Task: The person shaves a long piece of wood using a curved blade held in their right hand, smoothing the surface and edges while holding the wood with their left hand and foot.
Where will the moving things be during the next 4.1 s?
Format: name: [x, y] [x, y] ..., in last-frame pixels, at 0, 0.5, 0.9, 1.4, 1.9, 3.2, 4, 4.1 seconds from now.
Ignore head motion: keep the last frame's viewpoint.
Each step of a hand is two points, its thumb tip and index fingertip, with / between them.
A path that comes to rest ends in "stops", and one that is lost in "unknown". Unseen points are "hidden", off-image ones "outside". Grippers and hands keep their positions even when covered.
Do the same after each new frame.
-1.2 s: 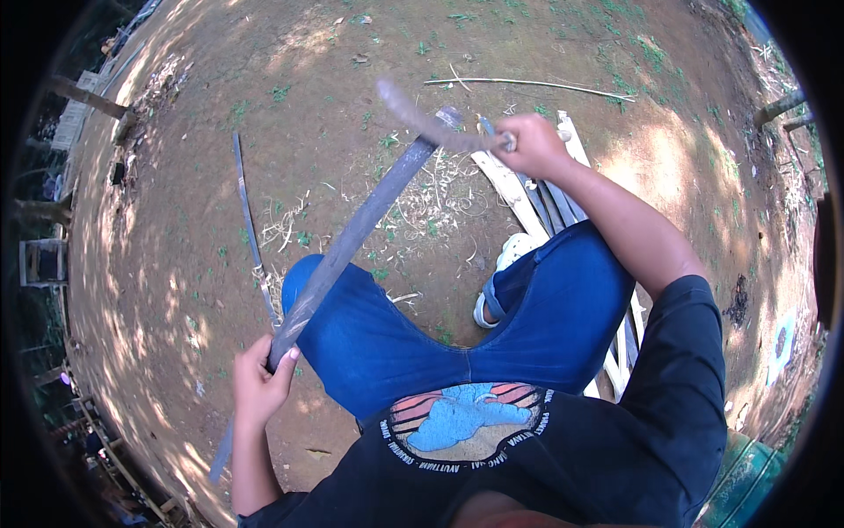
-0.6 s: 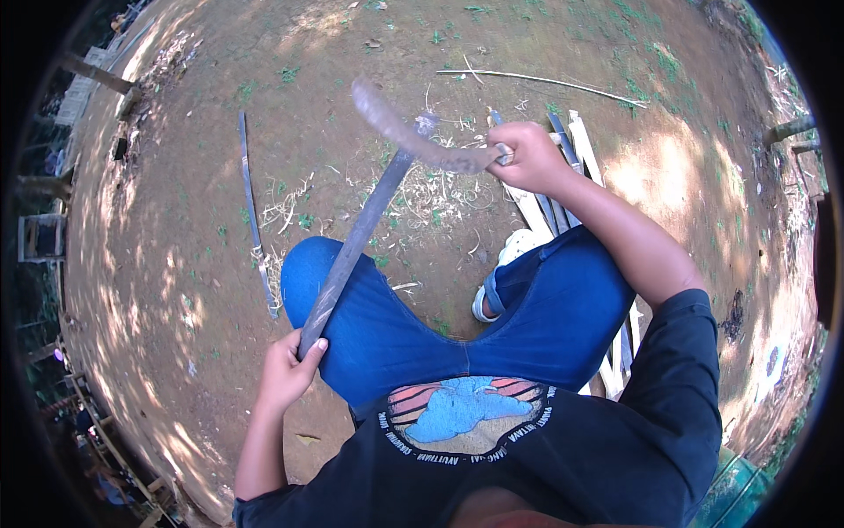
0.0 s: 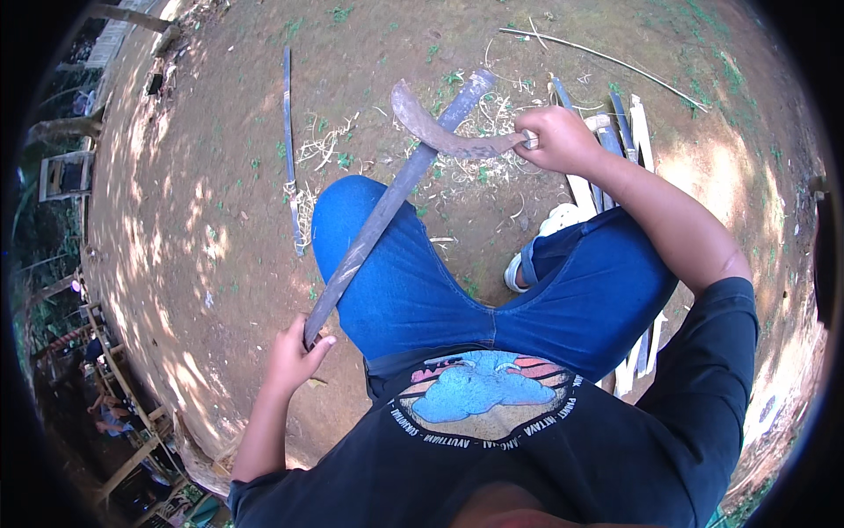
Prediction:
curved sickle blade: [452, 144] [444, 147] [539, 60] [449, 145] [501, 78] [431, 139] [450, 90] [443, 105]
long dark bamboo strip with pale inner side: [369, 234] [374, 217] [376, 212] [376, 216] [372, 211] [359, 208] stops
left hand: [336, 338]/[314, 335] [317, 329]/[315, 336] [319, 329]/[315, 334] [318, 328]/[310, 334] [320, 330]/[316, 336] [317, 325]/[318, 337] stops
right hand: [518, 145]/[528, 137] [519, 143]/[519, 135] [562, 95]/[567, 93] [514, 145]/[521, 142] [535, 116]/[539, 116] [500, 138]/[501, 130] [510, 116]/[516, 112] [508, 123]/[514, 119]

